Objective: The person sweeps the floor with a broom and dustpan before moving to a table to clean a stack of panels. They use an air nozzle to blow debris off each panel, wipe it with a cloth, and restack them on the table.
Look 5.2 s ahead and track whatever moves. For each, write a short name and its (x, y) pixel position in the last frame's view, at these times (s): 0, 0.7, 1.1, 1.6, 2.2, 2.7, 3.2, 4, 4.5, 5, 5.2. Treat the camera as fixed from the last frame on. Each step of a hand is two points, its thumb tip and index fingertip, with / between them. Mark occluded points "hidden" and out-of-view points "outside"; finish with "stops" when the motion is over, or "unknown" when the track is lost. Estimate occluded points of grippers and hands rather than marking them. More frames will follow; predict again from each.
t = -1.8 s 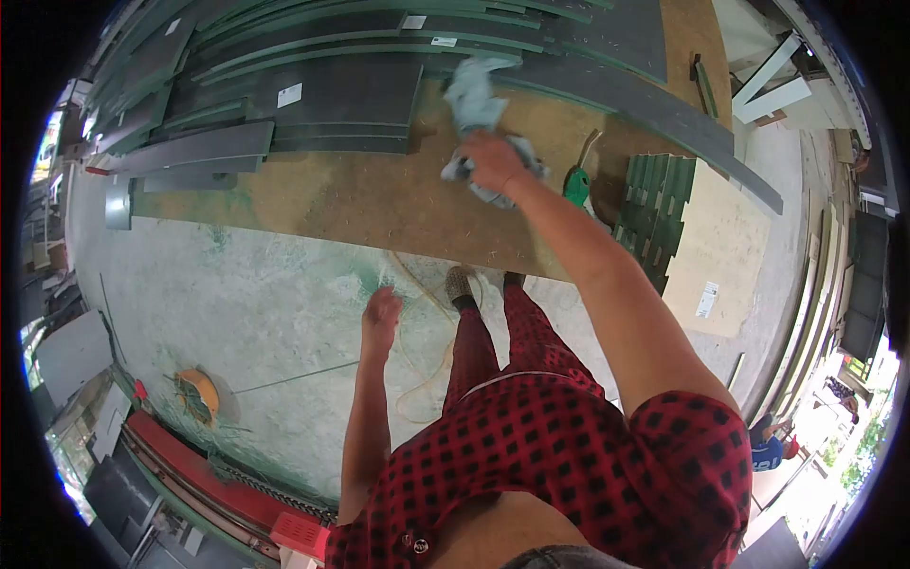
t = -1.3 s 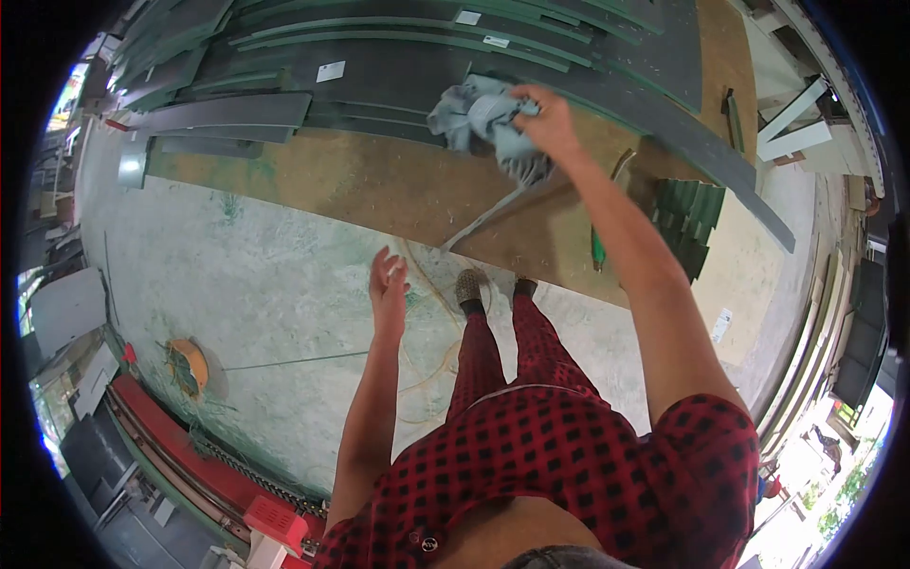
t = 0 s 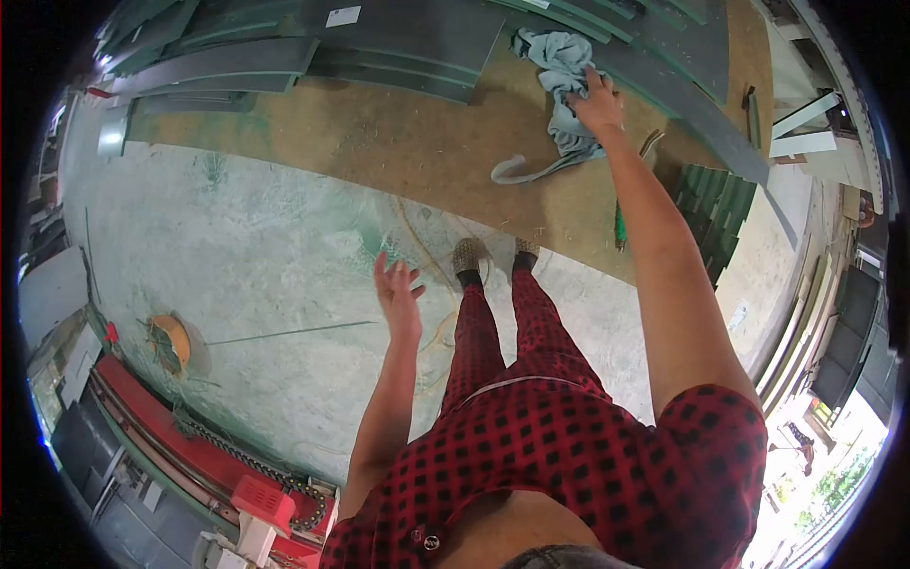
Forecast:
light blue-grey cloth: (566, 85) (453, 208) (567, 177) (386, 200) (337, 140) (321, 98) (240, 202) (582, 257) (640, 295) (656, 175) (573, 86)
green air nozzle gun: (620, 220) (620, 220) (620, 220) (620, 220) (620, 220) (620, 220) (620, 220) (620, 220) (651, 187) (515, 198) (405, 257)
left hand: (400, 266)/(382, 255) (419, 228)/(408, 214) (495, 260)/(481, 241) (382, 212)/(371, 193) (309, 144)/(303, 142) (307, 108)/(297, 92) (216, 206)/(210, 207) (574, 164)/(578, 169) (661, 214)/(648, 157) (533, 183)/(514, 167) (410, 240)/(393, 221)
right hand: (570, 94)/(588, 69) (489, 219)/(479, 192) (578, 219)/(580, 197) (400, 254)/(388, 219) (520, 234)/(519, 224) (509, 241)/(508, 226) (525, 262)/(529, 244) (563, 276)/(558, 241) (626, 340)/(635, 309) (641, 228)/(668, 189) (575, 120)/(588, 82)

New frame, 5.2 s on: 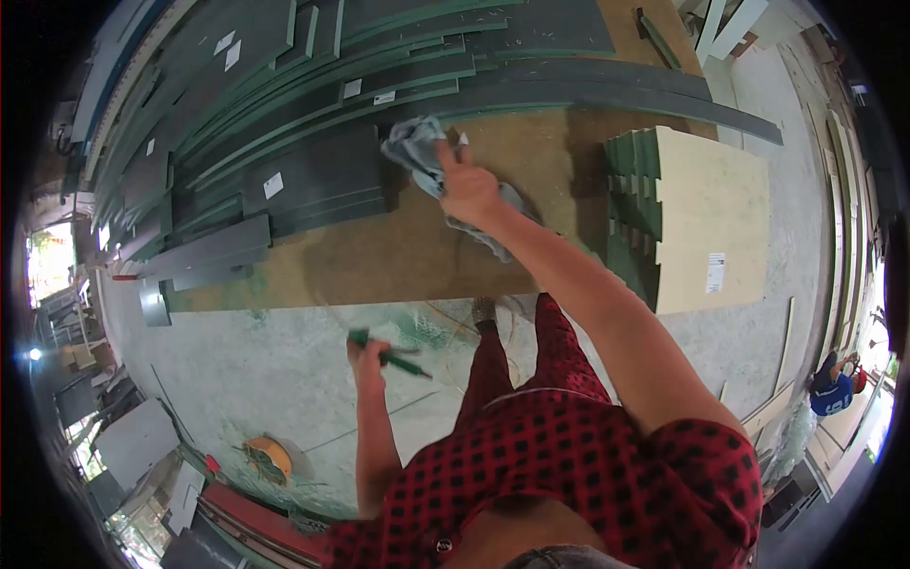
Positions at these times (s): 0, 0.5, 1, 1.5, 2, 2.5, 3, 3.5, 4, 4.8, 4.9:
light blue-grey cloth: (431, 166) (491, 151) (565, 266) (517, 219) (546, 304) (647, 426) (674, 403) (706, 371) (771, 384) (344, 446) (365, 435)
green air nozzle gun: (385, 353) (377, 412) (354, 376) (345, 377) (387, 296) (591, 68) (617, 87) stops
left hand: (380, 342)/(368, 330) (365, 403)/(358, 392) (341, 365)/(338, 347) (322, 361)/(326, 345) (379, 263)/(375, 260) (571, 41)/(566, 46) (596, 66)/(587, 73) (448, 142)/(448, 143) (267, 313)/(275, 285) (276, 451)/(292, 358) (282, 450)/(301, 356)
right hand: (447, 193)/(442, 152) (491, 155)/(484, 139) (577, 300)/(569, 271) (531, 231)/(530, 181) (562, 327)/(558, 319) (649, 435)/(649, 427) (663, 413)/(665, 400) (711, 380)/(719, 358) (775, 423)/(816, 382) (331, 472)/(266, 395) (358, 433)/(295, 365)

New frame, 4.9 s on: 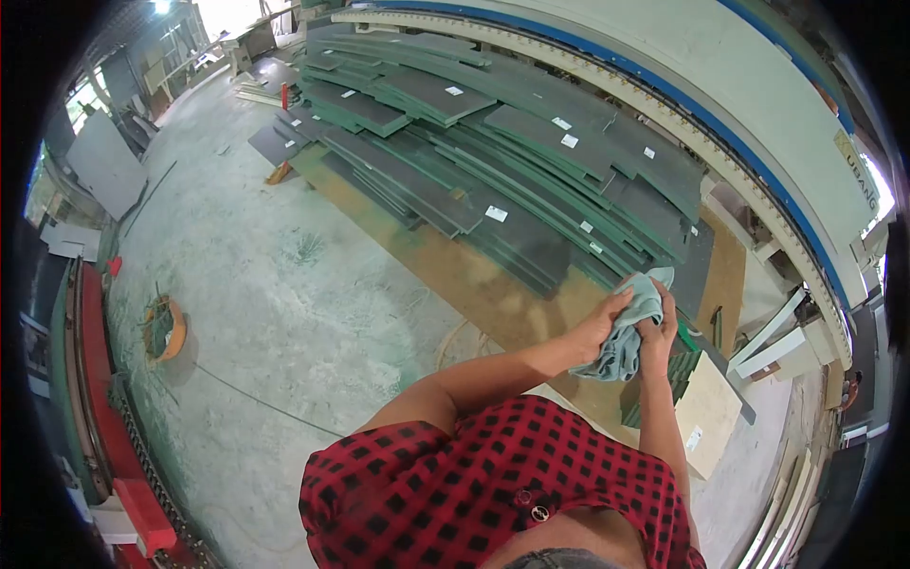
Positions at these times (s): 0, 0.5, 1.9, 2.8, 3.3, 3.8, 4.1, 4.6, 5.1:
light blue-grey cloth: (626, 327) (635, 363) (735, 461) (722, 472) (702, 405) (726, 444) (741, 456) (712, 393) (735, 430)
left hand: (630, 290)/(645, 281) (631, 311)/(655, 322) (668, 432)/(664, 407) (684, 420)/(676, 399) (682, 422)/(676, 398) (686, 421)/(679, 399) (685, 420)/(676, 399) (671, 398)/(662, 399) (679, 416)/(674, 401)
right hand: (640, 318)/(655, 279) (624, 368)/(664, 337) (753, 445)/(754, 443) (735, 461)/(741, 455) (688, 421)/(699, 395) (745, 419)/(746, 417) (755, 444)/(757, 437) (700, 400)/(714, 383) (728, 431)/(738, 416)

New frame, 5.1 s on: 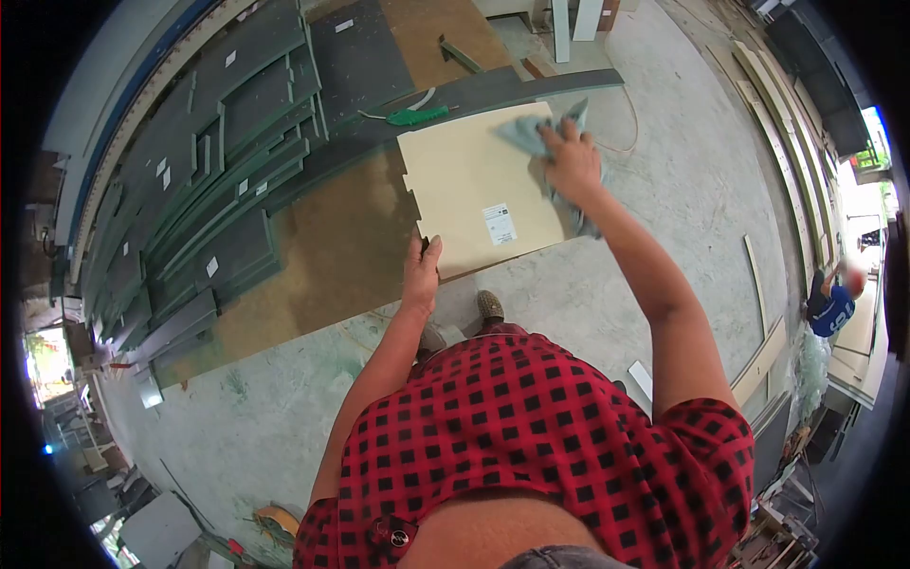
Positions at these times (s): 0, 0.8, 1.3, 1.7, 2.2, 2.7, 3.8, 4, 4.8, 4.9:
light blue-grey cloth: (557, 148) (558, 167) (615, 232) (612, 230) (613, 226) (634, 240) (598, 189) (456, 236) (503, 170) (525, 178)
notched beige panel with label: (492, 188) (492, 188) (494, 187) (494, 186) (498, 179) (519, 150) (482, 246) stops
left hand: (437, 239)/(426, 221) (428, 237)/(423, 223) (431, 196)/(429, 197) (432, 187)/(431, 191) (432, 160)/(428, 162) (483, 129)/(477, 113) (462, 298)/(474, 288) (453, 306)/(461, 294) (464, 313)/(474, 306) (464, 310)/(478, 297)
right hand: (546, 160)/(541, 130) (558, 195)/(554, 161) (586, 186)/(588, 176) (579, 200)/(579, 179) (582, 198)/(579, 179) (620, 215)/(612, 187) (618, 158)/(604, 112) (490, 277)/(447, 227) (491, 165)/(479, 144) (521, 177)/(512, 157)

